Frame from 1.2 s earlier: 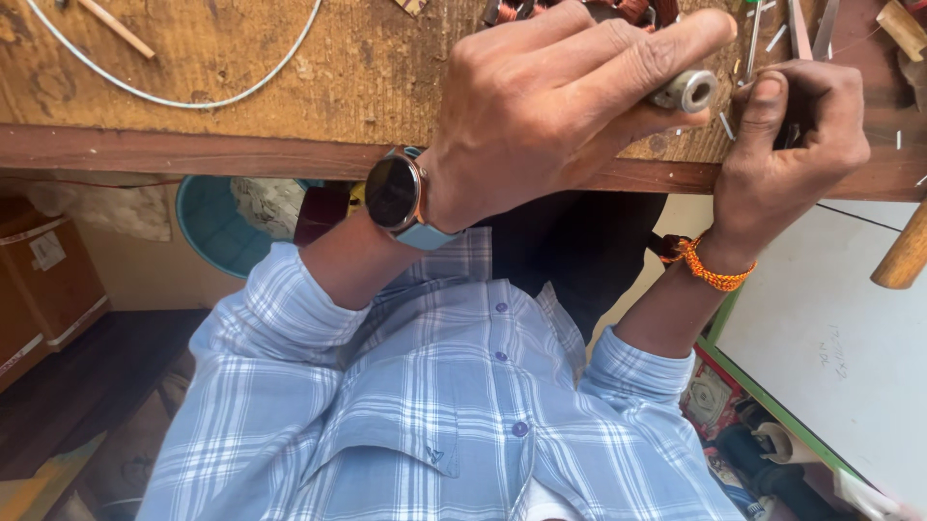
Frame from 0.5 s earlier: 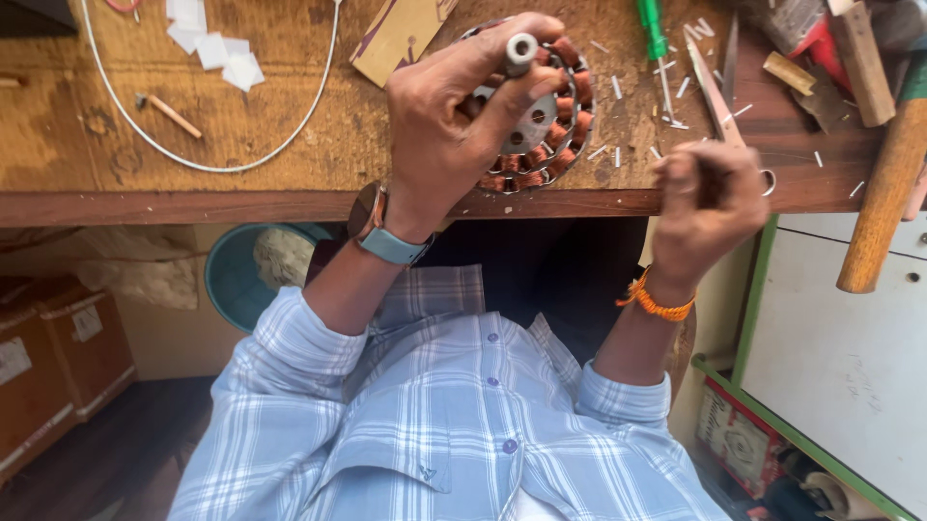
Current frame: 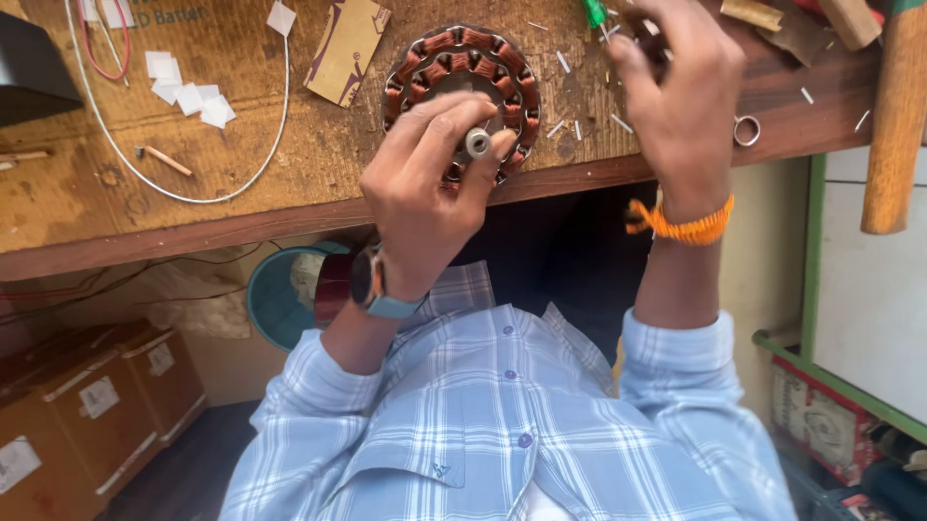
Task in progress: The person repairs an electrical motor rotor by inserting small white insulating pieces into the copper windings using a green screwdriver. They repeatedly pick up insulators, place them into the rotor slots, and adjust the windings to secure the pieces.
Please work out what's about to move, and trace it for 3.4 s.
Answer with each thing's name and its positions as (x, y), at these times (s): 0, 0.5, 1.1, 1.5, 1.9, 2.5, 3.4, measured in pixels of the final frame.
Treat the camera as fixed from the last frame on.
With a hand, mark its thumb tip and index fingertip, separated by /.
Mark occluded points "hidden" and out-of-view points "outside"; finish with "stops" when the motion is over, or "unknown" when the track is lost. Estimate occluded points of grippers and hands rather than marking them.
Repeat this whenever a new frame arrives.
motor rotor with copper windings: (463, 110) (464, 117) (435, 98) (440, 76) (452, 80) (456, 82) (453, 142)
green screwdriver: (597, 17) (734, 22) (774, 67) (651, 93) (611, 105) (618, 112) (724, 98)
left hand: (516, 129)/(491, 94) (498, 39)/outside (464, 86)/(453, 23) (439, 66)/(405, 19) (469, 79)/(429, 30) (476, 80)/(434, 45) (457, 170)/(447, 110)
right hand: (616, 51)/(634, 38) (703, 46)/(714, 10) (702, 78)/(733, 38) (584, 89)/(635, 62) (546, 85)/(589, 77) (548, 91)/(595, 88) (609, 111)/(652, 99)

